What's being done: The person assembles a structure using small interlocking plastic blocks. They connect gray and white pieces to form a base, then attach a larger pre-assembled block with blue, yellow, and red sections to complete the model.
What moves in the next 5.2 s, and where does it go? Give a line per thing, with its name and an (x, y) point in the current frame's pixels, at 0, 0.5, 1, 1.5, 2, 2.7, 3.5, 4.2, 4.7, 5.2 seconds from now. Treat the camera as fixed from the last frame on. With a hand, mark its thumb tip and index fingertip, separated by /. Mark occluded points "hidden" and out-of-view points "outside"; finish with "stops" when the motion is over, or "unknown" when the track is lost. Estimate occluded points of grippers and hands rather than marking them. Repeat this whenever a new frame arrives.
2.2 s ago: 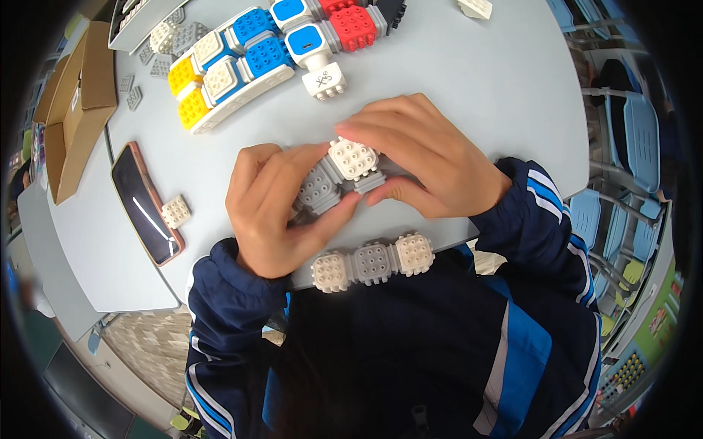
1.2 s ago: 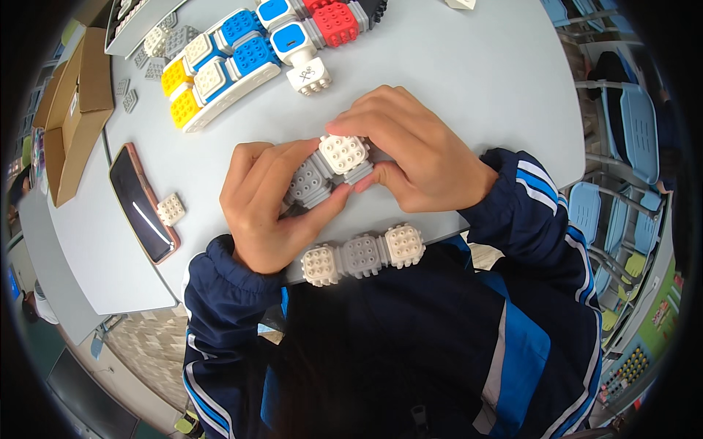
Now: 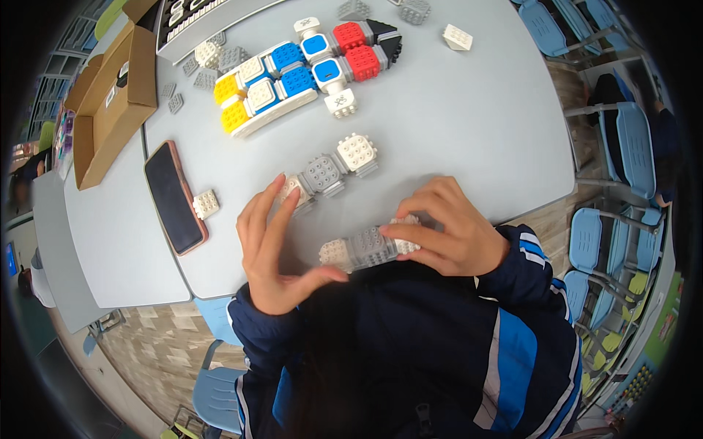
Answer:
white-gray-white block row: (322, 173) (326, 169) (335, 182) (346, 194) (353, 209) (352, 197) (353, 183) (295, 59) (317, 32) hidden
white-gray-white block row: (369, 246) (348, 214) (353, 217) (363, 229) (369, 242) (365, 232) (364, 217) (342, 122) (325, 54) (318, 63)
left hand: (351, 274)/(294, 187) (348, 252)/(287, 172) (341, 246)/(297, 182) (355, 248)/(323, 176) (349, 257)/(330, 196) (376, 269)/(332, 169) (389, 230)/(335, 162) (269, 50)/(267, 32) (297, 25)/(292, 12) (237, 61)/(235, 24)
right hand: (409, 263)/(391, 233) (400, 227)/(372, 155) (391, 216)/(356, 146) (385, 230)/(349, 165) (389, 240)/(348, 188) (386, 235)/(340, 165) (357, 208)/(348, 161) (375, 79)/outside (369, 67)/outside (369, 76)/outside

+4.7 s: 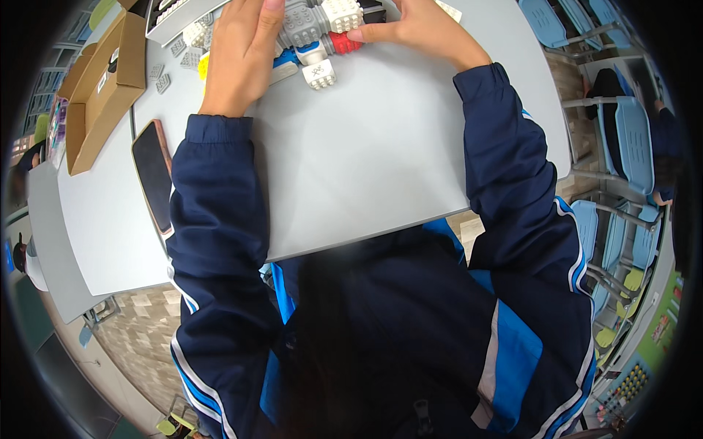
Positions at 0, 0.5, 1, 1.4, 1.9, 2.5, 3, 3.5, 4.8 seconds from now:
white-gray-white block row: (299, 5) hidden hidden hidden hidden (301, 28) (317, 144) stops
white-gray-white block row: (304, 25) (298, 35) (301, 31) (307, 33) (308, 35) (322, 116) (335, 184) stops
left hand: outside (216, 34)/(219, 2) (266, 55)/(241, 9) (272, 57)/(246, 14) (277, 56)/(249, 10) (175, 89)/(204, 53) (259, 154)/(266, 147) (194, 126)/(195, 126) (297, 194)/(291, 166)
right hand: (352, 40)/outside (351, 47)/outside (351, 33)/outside (355, 33)/outside (360, 32)/outside (389, 36)/outside (351, 134)/(380, 126) (374, 75)/(386, 54) (352, 85)/(329, 66)

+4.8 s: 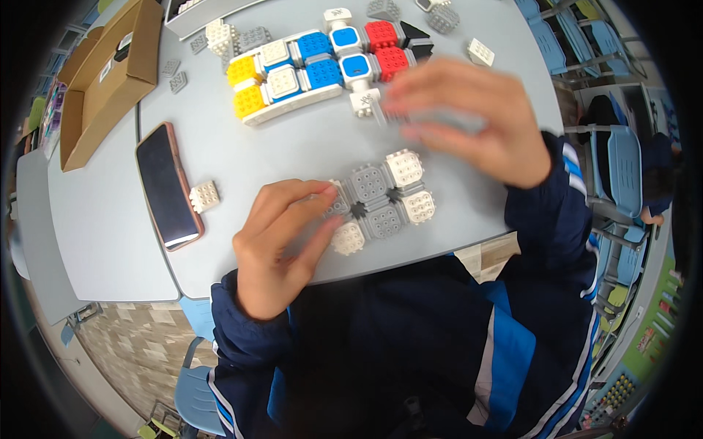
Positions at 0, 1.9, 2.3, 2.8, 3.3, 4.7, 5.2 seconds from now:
small gray connector plate: (337, 200) (332, 209) (332, 208) (336, 202) (328, 209) (322, 203) (323, 196)
small gray connector plate: (383, 110) (416, 179) (416, 173) (416, 185) (427, 199) (426, 198) (413, 185)
left hand: (329, 224)/(330, 195) (322, 229)/(325, 202) (323, 232)/(325, 203) (326, 224)/(328, 193) (333, 221)/(314, 173) (332, 201)/(309, 167) (191, 116)/(176, 103)
right hand: (408, 124)/(392, 102) (430, 180)/(424, 179) (431, 182)/(429, 181) (426, 190)/(416, 171) (405, 212)/(404, 161) (403, 184)/(391, 157) (388, 168)/(385, 151)

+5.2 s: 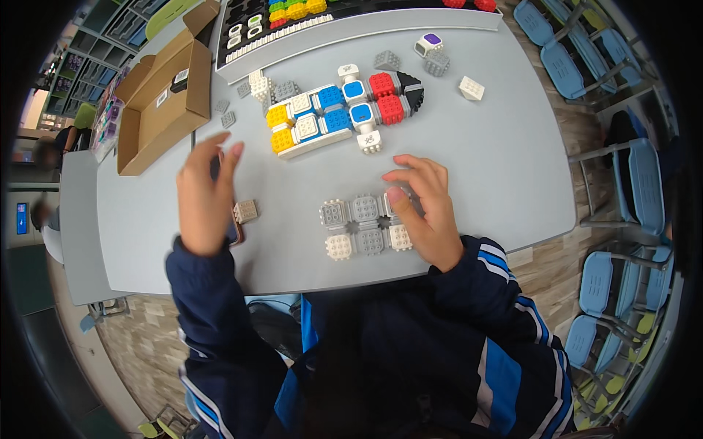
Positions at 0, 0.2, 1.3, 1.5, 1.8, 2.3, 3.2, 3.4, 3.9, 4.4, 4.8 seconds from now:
small gray connector plate: (228, 119) (221, 123) (239, 126) (241, 132) (247, 130) (247, 139) (340, 249) stops
small gray connector plate: (244, 89) (244, 89) (253, 115) (255, 119) (254, 117) (294, 145) (412, 236) (407, 237) (403, 236) (398, 235) (404, 223)
left hand: (235, 152)/(223, 141) (225, 132)/(215, 114) (248, 129)/(244, 110) (248, 132)/(244, 116) (252, 131)/(252, 110) (242, 147)/(243, 134) (335, 256)/(327, 240) (326, 262)/(326, 249) (335, 259)/(330, 247) (336, 249)/(326, 238) (336, 248)/(323, 236)
right hand: (385, 195)/(385, 183) (386, 195)/(385, 182) (391, 192)/(388, 185) (393, 192)/(390, 185) (391, 193)/(389, 185) (392, 193)/(390, 186) (410, 254)/(408, 241) (410, 250)/(410, 232) (412, 251)/(405, 230) (406, 254)/(401, 231) (409, 246)/(415, 194)

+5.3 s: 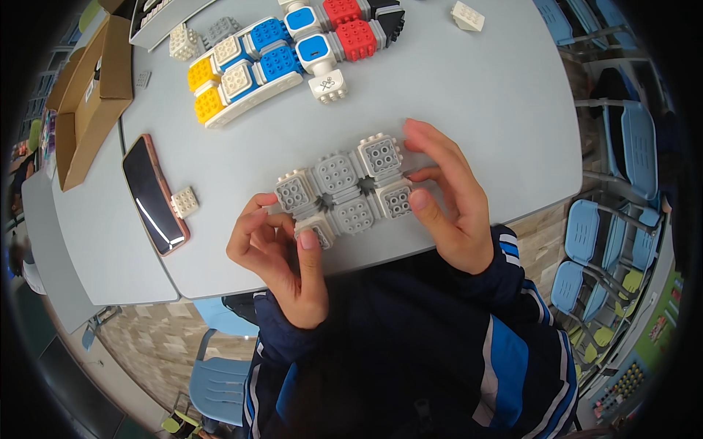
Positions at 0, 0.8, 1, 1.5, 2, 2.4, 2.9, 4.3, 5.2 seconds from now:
white-gray-white block row: (335, 172) (341, 178) (338, 185) (348, 203) (341, 216) (341, 213) (341, 206) (308, 33) (283, 30)
white-gray-white block row: (353, 214) (358, 221) (353, 220) hidden hidden hidden hidden outside outside
blue and yellow block assembly: (244, 70) (244, 70) (244, 70) (244, 70) (244, 70) (244, 70) (244, 70) (244, 70) (257, 78)
red, black and white block assembly: (335, 30) (335, 30) (335, 30) (335, 30) (335, 30) (335, 30) (335, 30) (335, 30) (352, 34)
small gray connector plate: (293, 193) (297, 204) (294, 224) (310, 246) (305, 261) (306, 257) (306, 252) hidden hidden
small gray connector plate: (380, 155) (400, 174) (405, 202) (409, 215) (396, 229) (399, 231) (406, 233) hidden hidden
left hand: (309, 231)/(254, 207) (314, 231)/(260, 200) (319, 238)/(259, 211) (349, 259)/(267, 187) (335, 249)/(281, 206) (337, 250)/(284, 205) (327, 248)/(294, 200) (278, 79)/outside (265, 73)/outside
right hand: (410, 193)/(411, 132) (393, 209)/(403, 140) (395, 218)/(400, 150) (389, 230)/(407, 163) (385, 229)/(397, 160) (386, 227)/(393, 159) (382, 230)/(382, 140) (373, 49)/outside (374, 56)/outside

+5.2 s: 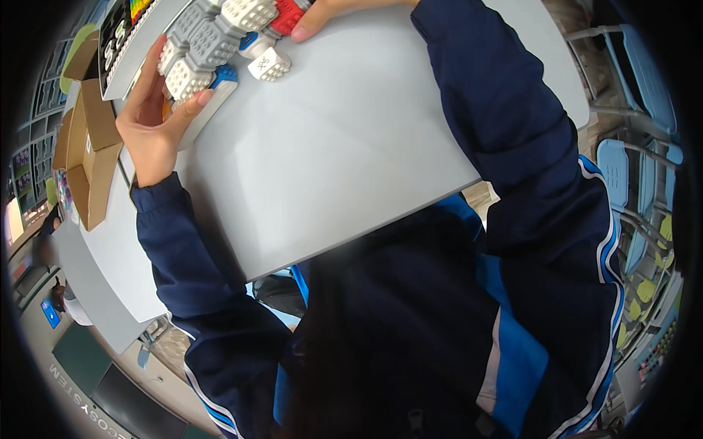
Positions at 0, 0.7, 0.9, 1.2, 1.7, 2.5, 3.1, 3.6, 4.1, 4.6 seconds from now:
white-gray-white block row: (213, 46) (232, 87) (240, 96) (261, 117) (266, 151) (366, 282) (373, 301) (373, 305) (358, 313) (342, 318)
white-gray-white block row: (189, 22) (195, 76) (199, 94) (214, 123) (207, 152) (290, 279) (312, 300) (312, 311) (297, 318) (282, 324)
blue and yellow block assembly: (209, 93) (229, 146) (240, 170) (250, 190) (264, 211) (321, 187) (338, 212) (333, 225) (324, 237) (308, 250)
red, black and white block assembly: (280, 22) outside outside stops
left hand: (209, 88)/(167, 38) (246, 135)/(174, 94) (265, 152)/(183, 121) (293, 174)/(200, 155) (292, 205)/(189, 193) (317, 263)/(241, 178) (345, 288)/(260, 223) (339, 299)/(256, 238) (328, 292)/(249, 246) (311, 315)/(239, 262)
right hand: (304, 35)/outside outside (314, 100)/(324, 50) (249, 208)/(269, 153) (251, 243)/(264, 156) (325, 274)/(305, 250) (349, 281)/(329, 282) (342, 292)/(323, 286) (332, 290)/(311, 292) (330, 309)/(315, 290)

